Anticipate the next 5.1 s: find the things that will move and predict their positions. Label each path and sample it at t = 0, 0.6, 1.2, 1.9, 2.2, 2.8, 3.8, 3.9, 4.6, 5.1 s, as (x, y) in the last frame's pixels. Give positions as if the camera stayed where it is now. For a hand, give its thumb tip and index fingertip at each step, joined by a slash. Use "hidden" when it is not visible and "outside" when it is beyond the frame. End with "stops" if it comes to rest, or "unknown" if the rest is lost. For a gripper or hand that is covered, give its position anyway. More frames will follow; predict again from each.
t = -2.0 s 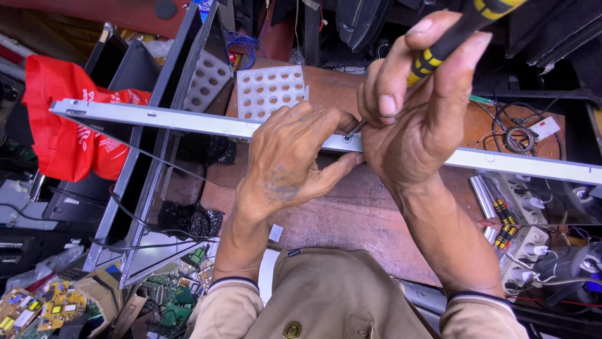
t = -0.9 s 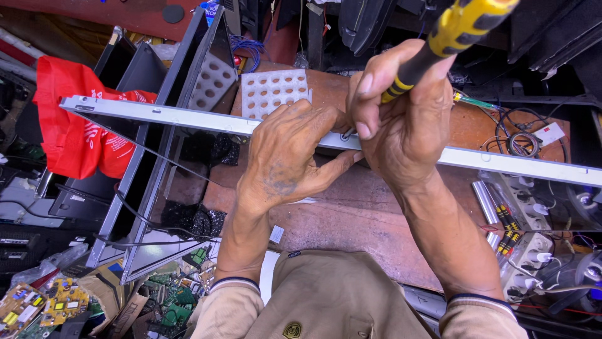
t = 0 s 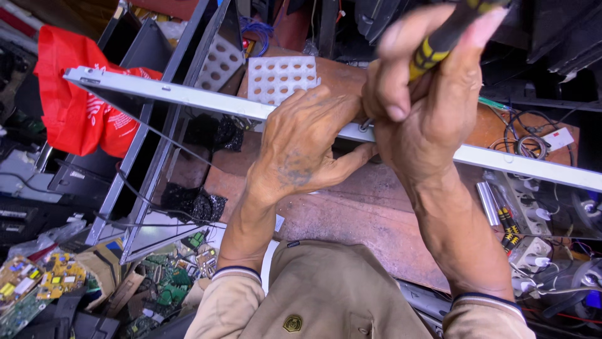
yellow and black screwdriver: (433, 52) (436, 47) (423, 53) (433, 30) (415, 35) (426, 2) (438, 11) (416, 24) (423, 45) (414, 47)
silver-framed LCD TV panel: (388, 141) (390, 141) (388, 142) (394, 147) (395, 145) (365, 140) (386, 142) (391, 148) (414, 148) (401, 150)
left hand: (374, 146)/(350, 128) (369, 149)/(350, 131) (371, 146)/(356, 125) (359, 140)/(350, 139) (358, 137)/(350, 135) (201, 156)/(145, 160) (328, 182)/(326, 150) (342, 153)/(362, 140) (363, 145)/(361, 130) (363, 141)/(365, 128)
right hand: (491, 39)/(395, 60) (486, 40)/(422, 42) (473, 49)/(391, 77) (436, 65)/(389, 71) (434, 64)/(371, 83) (403, 41)/(388, 52) (416, 52)/(384, 67) (424, 54)/(355, 79) (393, 99)/(412, 35) (376, 98)/(380, 47)

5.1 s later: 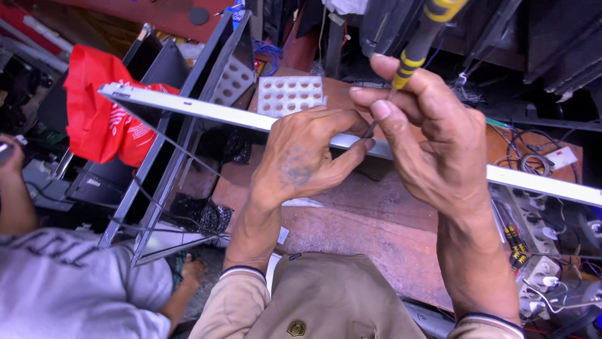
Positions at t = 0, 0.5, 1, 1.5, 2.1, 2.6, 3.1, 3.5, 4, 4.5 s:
yellow and black screwdriver: (409, 64) (421, 62) (422, 49) (423, 51) (526, 58) (472, 62) (417, 118) (400, 139) (393, 164) (426, 187)
silver-framed LCD TV panel: (400, 156) (400, 155) (401, 155) (404, 154) (420, 158) (442, 162) (439, 169) (439, 171) (446, 172) (444, 168)
left hand: (366, 147)/(368, 135) (368, 148)/(348, 143) (369, 145)/(371, 133) (369, 143)/(371, 131) (378, 138)/(364, 138) (434, 155)/(421, 152) (415, 140)/(396, 134) (422, 139)/(391, 150) (426, 147)/(400, 159) (449, 171)/(414, 165)
right hand: (377, 106)/(380, 64) (391, 106)/(394, 76) (388, 107)/(386, 75) (391, 109)/(387, 68) (460, 94)/(473, 57) (435, 111)/(433, 91) (428, 143)/(423, 123) (415, 142)/(416, 133) (423, 154)/(416, 148) (450, 171)/(448, 163)

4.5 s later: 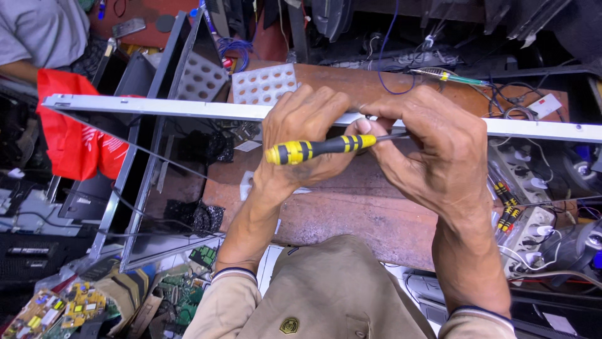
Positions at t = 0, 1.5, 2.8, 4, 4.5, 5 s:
yellow and black screwdriver: (346, 143) (459, 191) (508, 229) (386, 61) (461, 29) (334, 88)
silver-framed LCD TV panel: (362, 122) (493, 126) (381, 125) (336, 133) (389, 123) (347, 118)
left hand: (367, 125)/(340, 125) (488, 140)/(472, 122) (410, 132)/(377, 117) (351, 138)/(363, 129) (370, 134)/(350, 116) (255, 183)/(244, 174)
right hand: (363, 123)/(362, 116) (475, 188)/(476, 173) (460, 148)/(429, 199) (376, 82)/(376, 59) (433, 53)/(408, 35) (319, 87)/(344, 103)

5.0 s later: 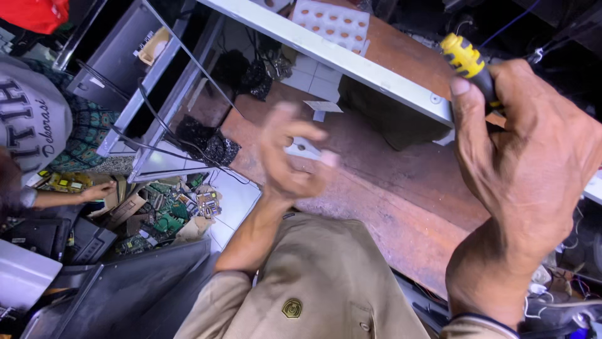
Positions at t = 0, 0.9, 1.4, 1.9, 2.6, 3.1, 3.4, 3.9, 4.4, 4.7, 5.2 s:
yellow and black screwdriver: (484, 87) (479, 92) (503, 80) outside outside outside outside outside outside outside outside
silver-framed LCD TV panel: (480, 130) (480, 128) (485, 126) (507, 135) (575, 166) outside outside outside outside outside outside
left hand: (329, 158)/(318, 142) (225, 93)/(186, 76) (426, 229)/(444, 207) (476, 152)/(462, 34) outside/(589, 179) outside outside outside outside outside outside
right hand: (466, 77)/(486, 110) (464, 85)/(470, 84) (489, 87)/(493, 80) outside outside outside outside outside outside outside outside

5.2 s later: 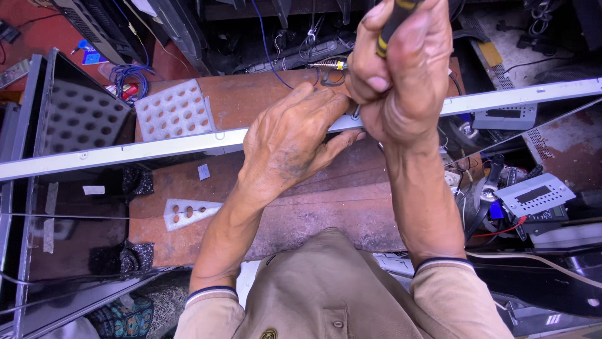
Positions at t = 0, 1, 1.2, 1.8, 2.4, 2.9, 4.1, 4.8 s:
yellow and black screwdriver: (388, 33) (401, 56) (400, 52) (401, 36) (400, 39) (393, 52) (400, 81) outside
silver-framed LCD TV panel: (277, 130) (278, 135) (278, 135) (279, 136) (280, 137) (275, 139) (300, 150) (341, 149)
left hand: (358, 135)/(339, 121) (362, 139)/(348, 114) (361, 141)/(343, 120) (366, 145)/(343, 124) (360, 138)/(344, 125) (351, 132)/(345, 117) (346, 138)/(335, 133) (430, 124)/(405, 123)
right hand: (413, 28)/(382, 24) (436, 25)/(379, 51) (443, 25)/(375, 67) (460, 35)/(371, 29) (436, 37)/(367, 62) (434, 30)/(373, 93) (453, 50)/(364, 107) outside

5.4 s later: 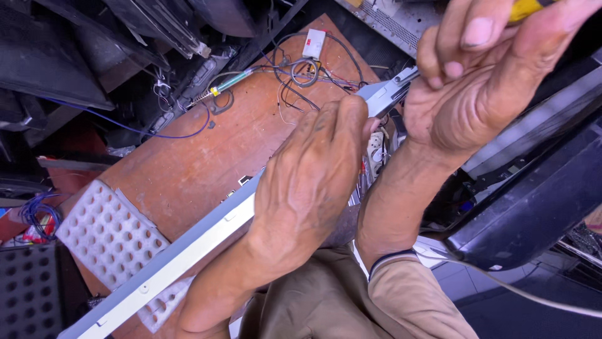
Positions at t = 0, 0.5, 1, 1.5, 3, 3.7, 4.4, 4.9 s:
yellow and black screwdriver: (527, 8) (535, 1) (498, 15) outside outside outside outside outside
silver-framed LCD TV panel: (193, 256) (194, 249) (206, 245) (235, 226) (192, 228) (181, 245) (167, 238) (171, 237)
left hand: (373, 128)/(353, 140) (356, 114)/(364, 111) (385, 104)/(387, 107) (384, 96)/(395, 70) (365, 93)/(376, 88) (364, 100)/(368, 95) (367, 72)/(374, 57) (372, 65)/(365, 70)
right hand: (573, 24)/(511, 20) (569, 27)/(501, 33) (531, 20)/(522, 15) outside outside/(483, 7) outside outside outside

